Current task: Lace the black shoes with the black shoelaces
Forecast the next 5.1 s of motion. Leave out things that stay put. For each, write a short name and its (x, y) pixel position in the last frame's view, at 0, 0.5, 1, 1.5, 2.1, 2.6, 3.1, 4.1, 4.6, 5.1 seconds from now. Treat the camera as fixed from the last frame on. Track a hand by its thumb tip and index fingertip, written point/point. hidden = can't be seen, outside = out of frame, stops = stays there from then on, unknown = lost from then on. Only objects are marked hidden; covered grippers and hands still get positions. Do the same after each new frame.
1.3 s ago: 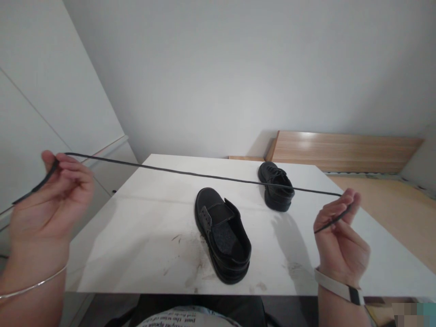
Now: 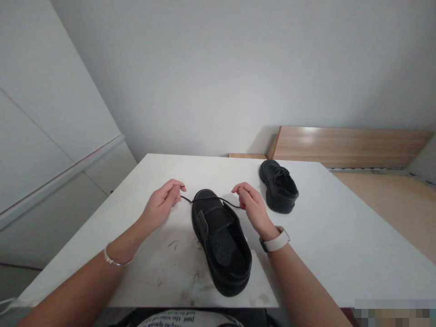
black leather shoe: (221, 241) (222, 241) (217, 245) (213, 240) stops
black shoelace: (211, 198) (209, 198) (209, 199) (200, 183) stops
left hand: (181, 186)/(185, 191) (197, 207)/(198, 209) (200, 209)/(204, 209) (202, 203)/(208, 203) (193, 213)/(194, 218) (191, 217)/(194, 223) (194, 213)/(196, 218) (196, 209)/(202, 209) stops
right hand: (239, 187)/(233, 193) (224, 202)/(225, 202) (224, 206)/(227, 209) (224, 201)/(227, 205) (230, 213)/(231, 215) (232, 212)/(231, 214) (230, 212)/(229, 211) (228, 205)/(227, 205) stops

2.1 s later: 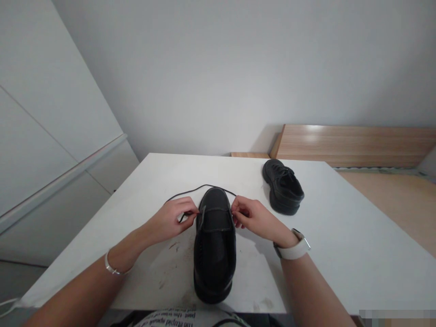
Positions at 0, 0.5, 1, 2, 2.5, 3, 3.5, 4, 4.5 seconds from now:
left hand: (195, 214)/(196, 219) (193, 219)/(196, 225) (196, 214)/(199, 219) (198, 210)/(205, 211) stops
right hand: (234, 215)/(235, 216) (235, 213)/(235, 216) (233, 213)/(233, 213) (231, 206)/(231, 206) stops

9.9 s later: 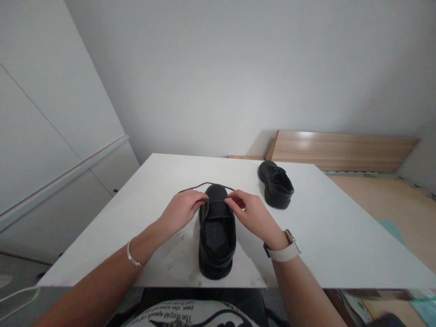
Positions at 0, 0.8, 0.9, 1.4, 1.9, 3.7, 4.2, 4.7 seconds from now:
black shoelace: (207, 183) (210, 184) (209, 184) (219, 199) (221, 187) (207, 183) (222, 167) (228, 158)
left hand: (204, 202)/(209, 201) (201, 204)/(209, 210) (201, 203)/(208, 210) (211, 196)/(211, 199) (221, 181)/(221, 184) unknown
right hand: (225, 200)/(225, 202) (234, 202)/(227, 206) (234, 202)/(228, 206) (229, 197)/(226, 199) (223, 183)/(227, 183) (225, 184)/(219, 182) (224, 186)/(217, 185) (240, 95)/(241, 95)

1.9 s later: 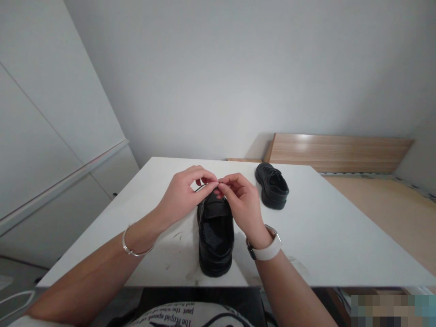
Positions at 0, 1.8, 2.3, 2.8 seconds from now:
black shoelace: (217, 188) (202, 184) (218, 169) (214, 159)
right hand: (219, 184)/(222, 184) (220, 184)/(214, 182) (218, 186)/(212, 185) (223, 107)/(221, 108)

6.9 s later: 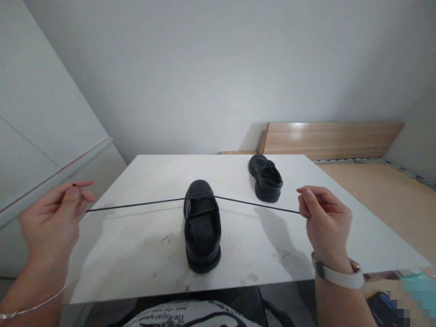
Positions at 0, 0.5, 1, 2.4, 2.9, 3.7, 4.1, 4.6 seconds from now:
black shoelace: (201, 197) (196, 195) (204, 194) (202, 197) (202, 197) (206, 195) (202, 192) (187, 179)
right hand: (303, 188)/(299, 191) (252, 191)/(245, 189) (219, 197)/(214, 199) (214, 203)/(209, 197) (220, 206)/(211, 203) (222, 204)/(212, 201) (213, 188)/(208, 191) (189, 131)/(188, 135)

